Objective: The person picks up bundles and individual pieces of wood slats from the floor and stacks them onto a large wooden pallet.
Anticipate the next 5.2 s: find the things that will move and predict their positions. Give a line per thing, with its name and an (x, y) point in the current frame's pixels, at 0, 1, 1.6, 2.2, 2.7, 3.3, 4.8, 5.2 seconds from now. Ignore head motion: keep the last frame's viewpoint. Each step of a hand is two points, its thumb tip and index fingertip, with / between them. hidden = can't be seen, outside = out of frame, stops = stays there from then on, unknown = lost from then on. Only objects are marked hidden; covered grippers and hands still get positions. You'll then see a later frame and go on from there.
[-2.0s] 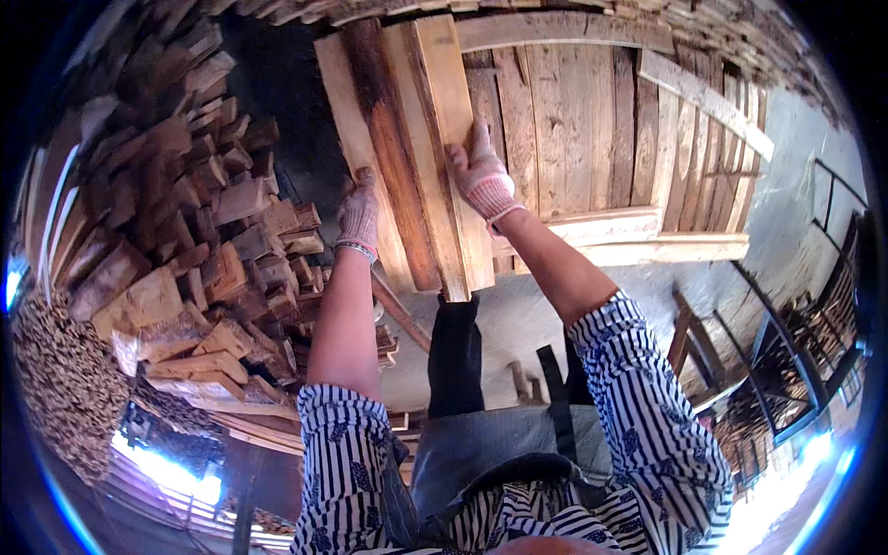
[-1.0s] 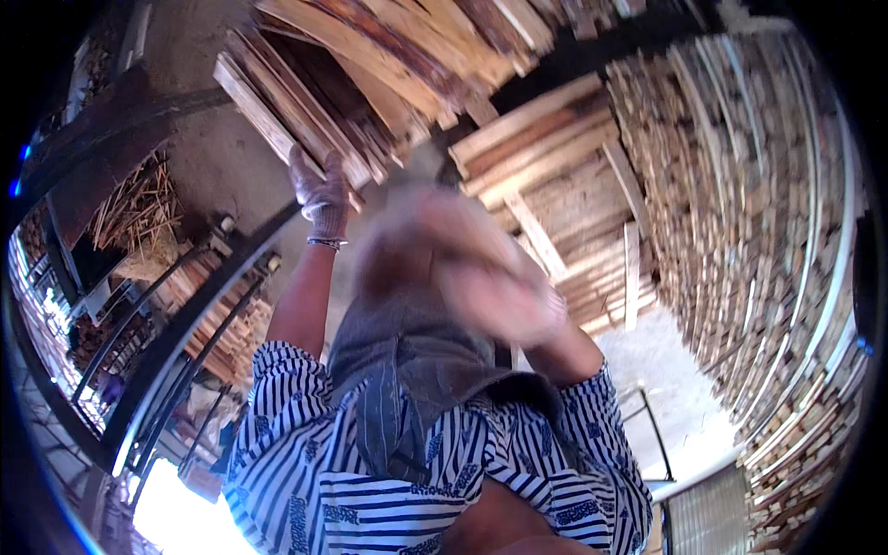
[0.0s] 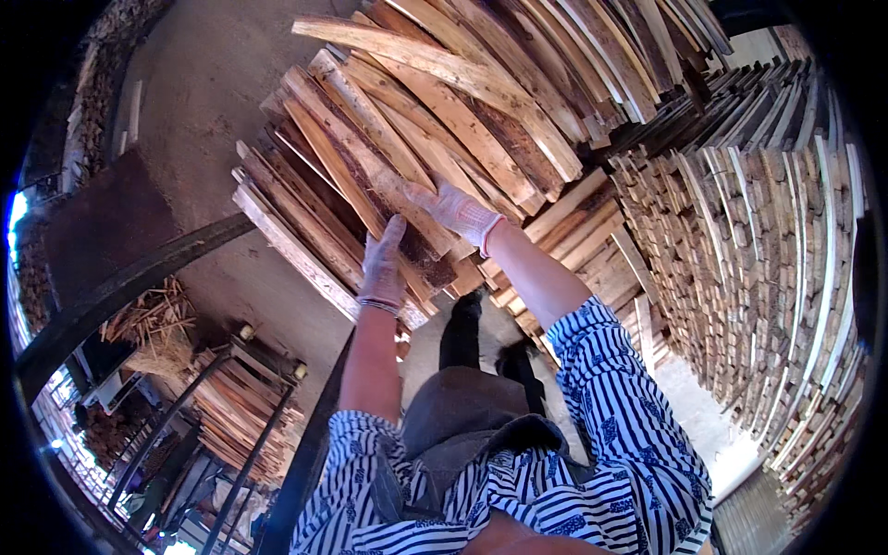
bundle of brown wood slats: (368, 166) (606, 430) (629, 377) (640, 344) (630, 329) (618, 310) (598, 276) (598, 276)
dark reddish wood slat: hidden (570, 403) (605, 368) (601, 310) (597, 291) (583, 253) stops
left hand: (396, 219)/(396, 210) (570, 412)/(554, 393) (620, 342)/(609, 345) (590, 312)/(580, 298) (577, 304)/(583, 269) (562, 267)/(565, 227) (572, 286)/(567, 254) (472, 179)/(445, 172)
right hand: (410, 193)/(429, 181) (602, 444)/(590, 405) (620, 347)/(605, 348) (605, 349)/(634, 349) (597, 340)/(619, 337) (595, 322)/(601, 315) (567, 321)/(565, 316) (579, 235)/(572, 226)

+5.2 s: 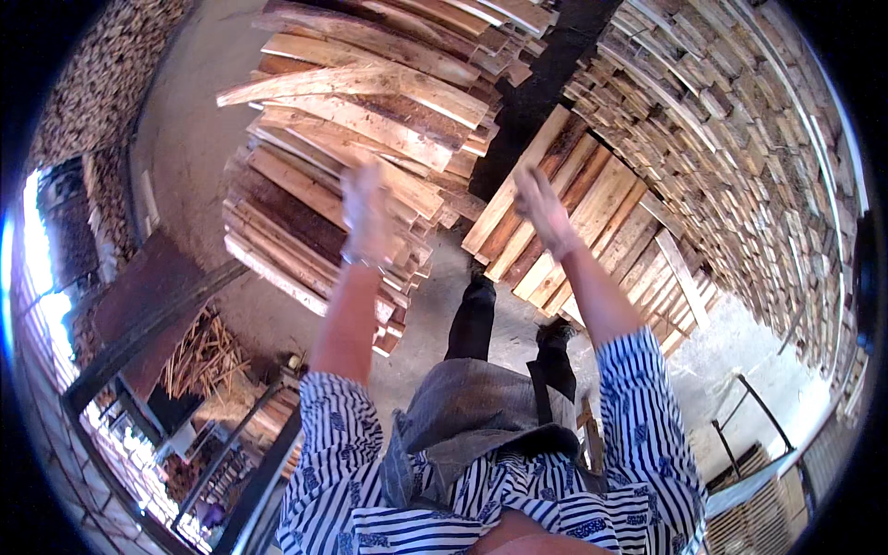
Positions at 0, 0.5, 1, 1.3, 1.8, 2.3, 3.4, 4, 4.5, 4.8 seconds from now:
bundle of mixed wood slats: (375, 108) (349, 128) (327, 164) (393, 227) (582, 345) (583, 322) (657, 325) (650, 320) stops
pale wood slat: hidden hidden hidden hidden hidden hidden (655, 317) (614, 260) (614, 249) (614, 249)
wide pale wood slat: hidden hidden hidden hidden hidden hidden hidden (681, 345) (619, 254) (626, 260)
left hand: (378, 165)/(369, 167) (336, 118)/(314, 128) (304, 172)/(308, 164) (374, 250)/(366, 224) (585, 383)/(560, 346) (564, 312)/(575, 310) (650, 336)/(645, 322) (610, 276)/(604, 248) (566, 234)/(547, 192) (561, 235)/(548, 192)
right hand: (523, 179)/(529, 174) (417, 182)/(438, 175) (335, 165)/(371, 155) (430, 219)/(436, 221) (609, 357)/(594, 346) (585, 290)/(579, 305) (655, 342)/(676, 338) (657, 353)/(661, 350) (600, 268)/(612, 265) (636, 295)/(656, 293)

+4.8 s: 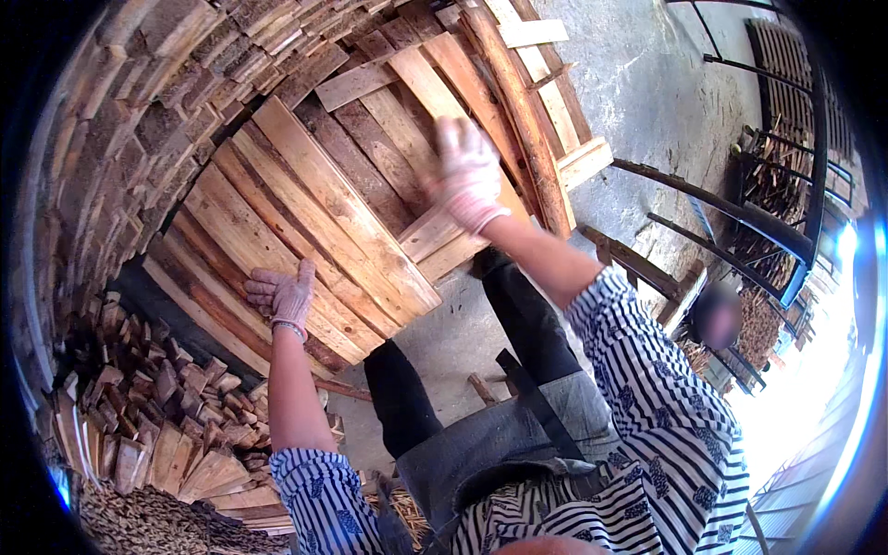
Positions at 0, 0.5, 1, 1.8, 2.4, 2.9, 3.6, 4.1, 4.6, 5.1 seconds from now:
bundle of mixed wood slats: (499, 125) (503, 114) (521, 125) (488, 126) (398, 168) (376, 166) stops
bark-covered wood slat: (524, 118) (524, 125) (524, 131) (356, 178) stops
bundle of pale wood slats: (190, 423) (190, 423) (190, 423) (190, 423) (190, 423) (190, 423) (190, 423) (236, 444) (231, 447) (293, 465)
left hand: (307, 262)/(250, 271) (303, 263)/(246, 275) (309, 261)/(252, 274) (310, 262)/(258, 273) (316, 257)/(275, 271) (307, 332)/(290, 314) (237, 458)/(246, 455) (251, 497)/(258, 479) (248, 509)/(245, 485) (305, 512)/(302, 488)
right hand: (425, 176)/(439, 130) (514, 126)/(521, 82) (511, 142)/(543, 93) (484, 158)/(507, 113) (403, 177)/(422, 147) (413, 258)/(412, 223) (189, 404)/(195, 367) (231, 449)/(238, 426) (241, 502)/(219, 456) (280, 502)/(285, 452)

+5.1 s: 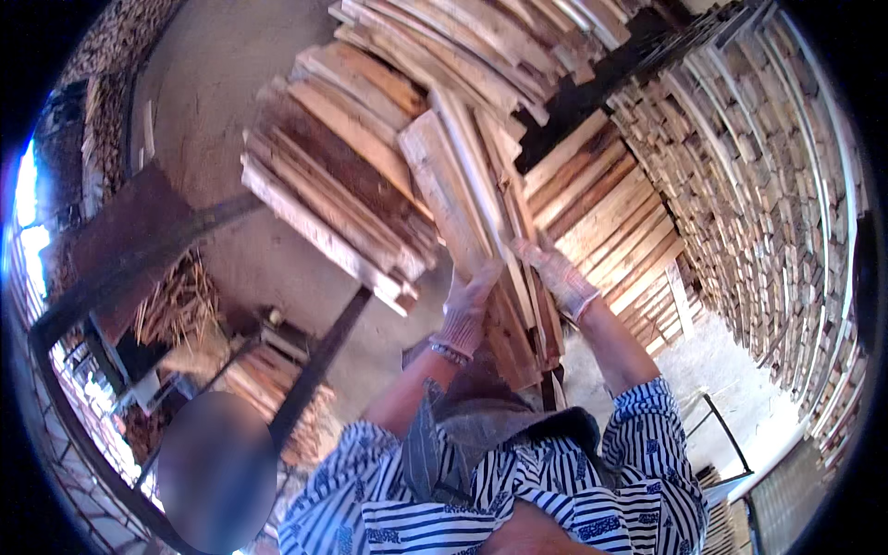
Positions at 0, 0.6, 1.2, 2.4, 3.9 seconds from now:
bundle of pale wood slats: (483, 236) (611, 383) (610, 314) (613, 259) (620, 276)
left hand: (498, 268)/(493, 255) (614, 363)/(605, 363) (623, 315)/(602, 276) (600, 270)/(596, 236) (603, 293)/(598, 243)
right hand: (525, 242)/(520, 236) (626, 350)/(615, 348) (631, 323)/(642, 311) (644, 293)/(653, 292) (640, 300)/(652, 303)

